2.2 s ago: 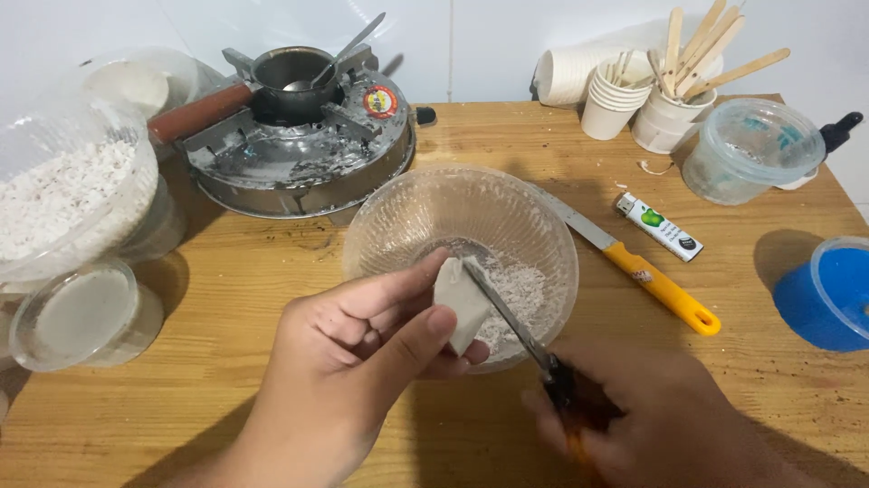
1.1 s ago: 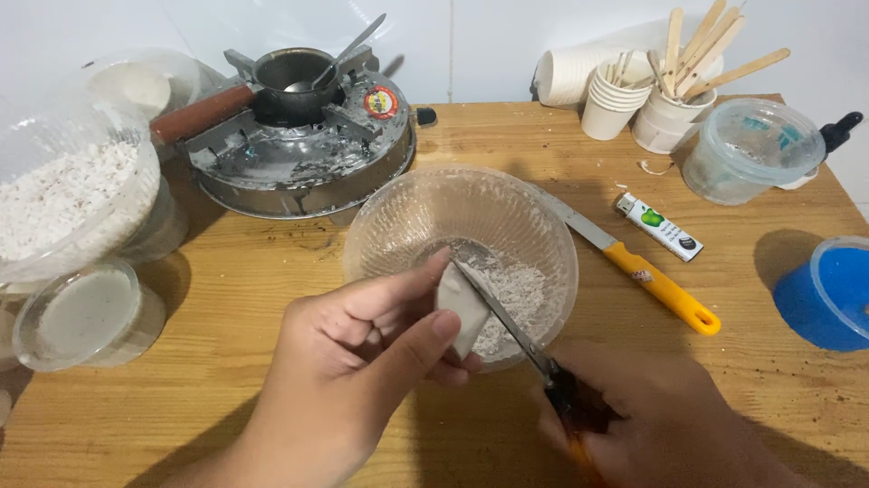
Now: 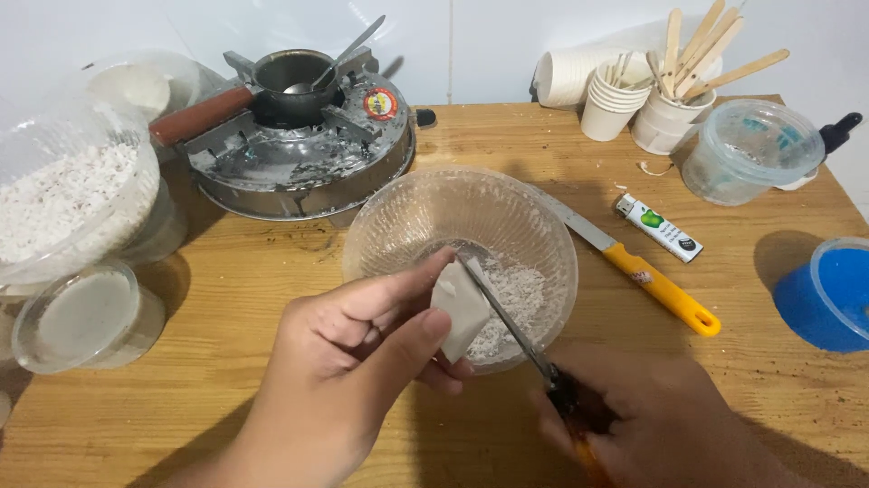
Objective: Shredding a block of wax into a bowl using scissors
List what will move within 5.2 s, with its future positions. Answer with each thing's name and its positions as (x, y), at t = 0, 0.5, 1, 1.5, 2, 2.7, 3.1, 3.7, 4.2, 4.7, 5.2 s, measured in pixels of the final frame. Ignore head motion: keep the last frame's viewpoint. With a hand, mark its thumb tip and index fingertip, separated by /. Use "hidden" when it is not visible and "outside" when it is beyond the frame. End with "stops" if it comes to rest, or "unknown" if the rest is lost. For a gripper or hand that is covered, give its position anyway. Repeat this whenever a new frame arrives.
off-white wax block: (460, 308) (447, 285) (446, 286) (415, 266) (424, 281) (444, 292) stops
orange and black handled scissors: (543, 365) (547, 354) (560, 345) (557, 351) (551, 340) (552, 357) (552, 361) (550, 362) stops
left hand: (440, 320)/(460, 258) (444, 322)/(450, 238) (445, 320)/(437, 268) (405, 289)/(421, 233) (404, 286)/(429, 242) (428, 321)/(447, 248) (448, 331)/(437, 242) (445, 326)/(429, 280) (446, 325)/(426, 277) (447, 330)/(428, 288) (444, 331)/(423, 284)
right hand: (548, 407)/(549, 404) (541, 397)/(527, 349) (548, 384)/(551, 357) (529, 399)/(546, 400) (543, 390)/(544, 338) (544, 397)/(537, 352) (538, 400)/(525, 345) (549, 392)/(562, 400) (542, 402)/(541, 400) (526, 427)/(521, 387) (544, 400)/(558, 409)

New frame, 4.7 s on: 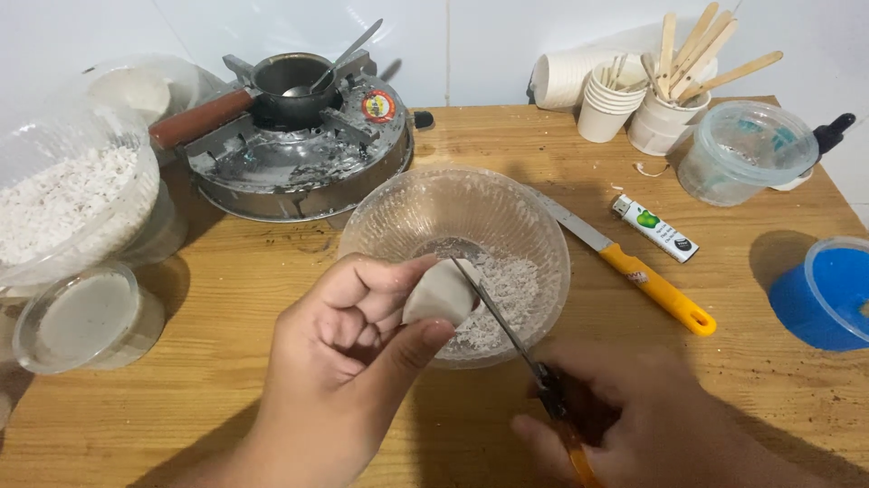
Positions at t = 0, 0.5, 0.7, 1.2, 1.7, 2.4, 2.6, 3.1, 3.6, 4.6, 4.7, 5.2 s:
left hand: (441, 329)/(422, 288) (438, 331)/(417, 284) (445, 331)/(427, 289) (436, 325)/(418, 280) (441, 331)/(423, 287) (436, 329)/(412, 283) (440, 335)/(412, 296) (433, 330)/(420, 283) (435, 329)/(417, 285) (429, 322)/(413, 282) (423, 314)/(413, 275) (432, 325)/(428, 287)
right hand: (521, 425)/(516, 386) (540, 399)/(553, 408) (522, 433)/(512, 381) (528, 411)/(538, 405) (523, 426)/(509, 362) (529, 410)/(528, 401) (533, 408)/(523, 400) (533, 407)/(525, 394) (532, 403)/(554, 408) (538, 405)/(526, 394) (536, 403)/(546, 408) (529, 408)/(552, 411)

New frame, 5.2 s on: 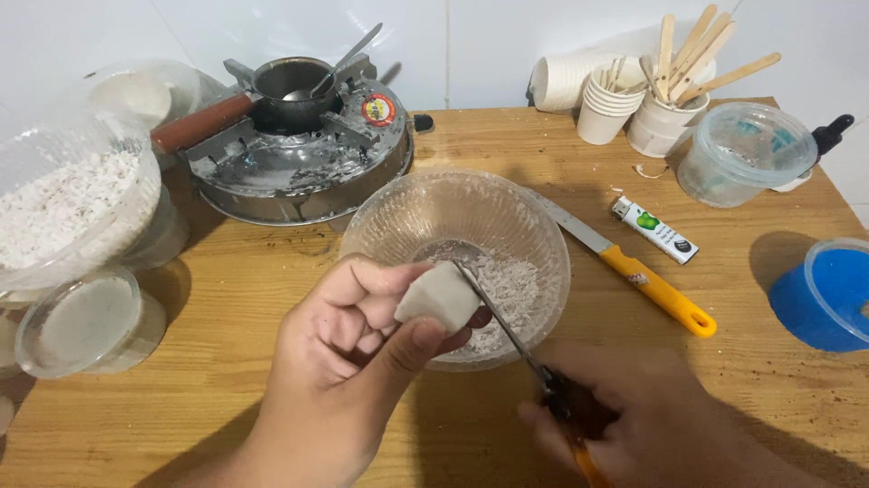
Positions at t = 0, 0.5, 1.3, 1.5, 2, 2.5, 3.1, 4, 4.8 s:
off-white wax block: (439, 297) (435, 296) (436, 295) (439, 297) (435, 294) (427, 271) (423, 283) stops
orange and black handled scissors: (540, 374) (539, 376) (540, 375) (538, 379) (536, 379) (532, 356) (522, 367) (520, 363) (521, 360)
left hand: (433, 328)/(429, 289) (413, 306)/(438, 283) (406, 297)/(443, 283) (408, 301)/(446, 287) (404, 298)/(431, 286) (395, 274)/(415, 261) (398, 284)/(412, 269) (402, 283)/(423, 265) (401, 287)/(422, 268)
right hand: (530, 410)/(552, 412) (528, 415)/(561, 416) (530, 413)/(550, 414) (527, 417)/(554, 414) (528, 417)/(554, 417) (519, 403)/(562, 411) (503, 434)/(510, 405) (501, 437)/(495, 392) (504, 411)/(543, 411)

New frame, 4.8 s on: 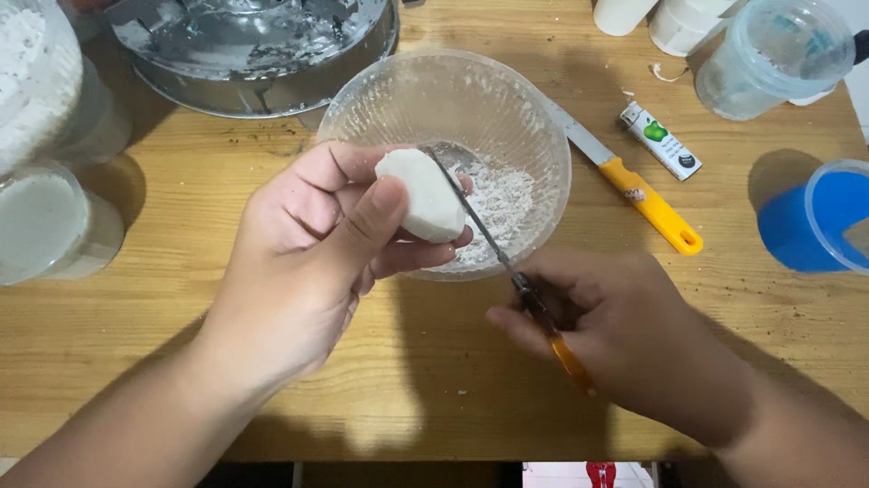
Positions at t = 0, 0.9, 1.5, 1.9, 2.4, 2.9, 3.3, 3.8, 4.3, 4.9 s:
off-white wax block: (422, 194) (426, 197) (421, 200) (417, 197) (416, 198) (400, 163) (412, 175) (418, 183) (411, 179) (415, 186)
left hand: (392, 194)/(414, 172) (397, 191)/(418, 170) (393, 190)/(415, 167) (391, 182)/(425, 165) (382, 181)/(421, 165) (342, 148)/(404, 127) (383, 186)/(411, 125) (402, 196)/(442, 156) (394, 189)/(431, 151) (387, 184)/(432, 150)
right hand: (494, 325)/(533, 325) (493, 333)/(501, 309) (492, 341)/(488, 305) (488, 343)/(487, 306) (488, 336)/(488, 306) (491, 309)/(547, 316) (485, 326)/(535, 317) (508, 311)/(530, 318) (514, 306)/(530, 312) (499, 311)/(543, 312)

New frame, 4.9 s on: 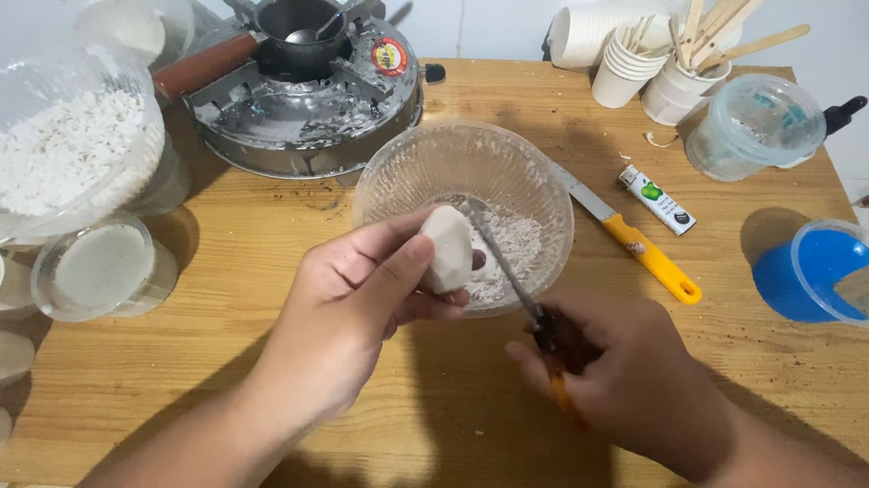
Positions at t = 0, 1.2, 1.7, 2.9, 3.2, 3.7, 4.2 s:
left hand: (425, 248)/(459, 218) (453, 269)/(481, 242) (454, 272)/(479, 236) (451, 268)/(480, 254) (460, 276)/(482, 246) (440, 255)/(466, 248) (452, 267)/(476, 245)
right hand: (514, 355)/(554, 356) (527, 356)/(528, 345) (524, 357)/(530, 350) (534, 348)/(535, 339) (515, 361)/(511, 332) (529, 350)/(519, 320) (520, 353)/(537, 346)

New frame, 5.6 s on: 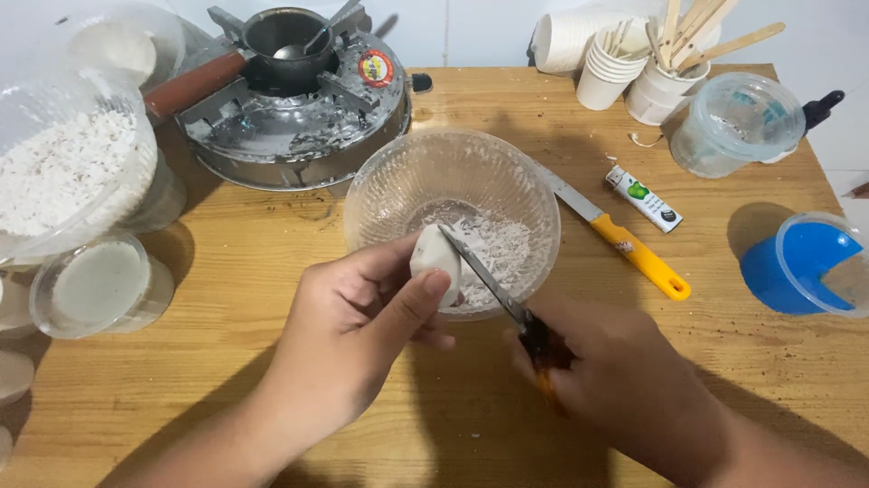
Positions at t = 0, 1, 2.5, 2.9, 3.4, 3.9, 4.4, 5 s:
off-white wax block: (436, 263) (434, 263) (440, 270) (437, 266) (433, 255) (446, 271) (437, 258) (424, 240)
left hand: (443, 280)/(467, 261) (440, 277)/(468, 257) (451, 284)/(464, 299) (439, 280)/(469, 265) (433, 269)/(461, 255) (448, 290)/(469, 279) (438, 278)/(455, 239) (408, 255)/(426, 209)
right hand: (516, 344)/(534, 342) (510, 348)/(528, 341) (518, 355)/(528, 344) (495, 379)/(500, 329) (517, 342)/(536, 343) (522, 355)/(535, 343) (508, 354)/(536, 350) (503, 356)/(533, 334)

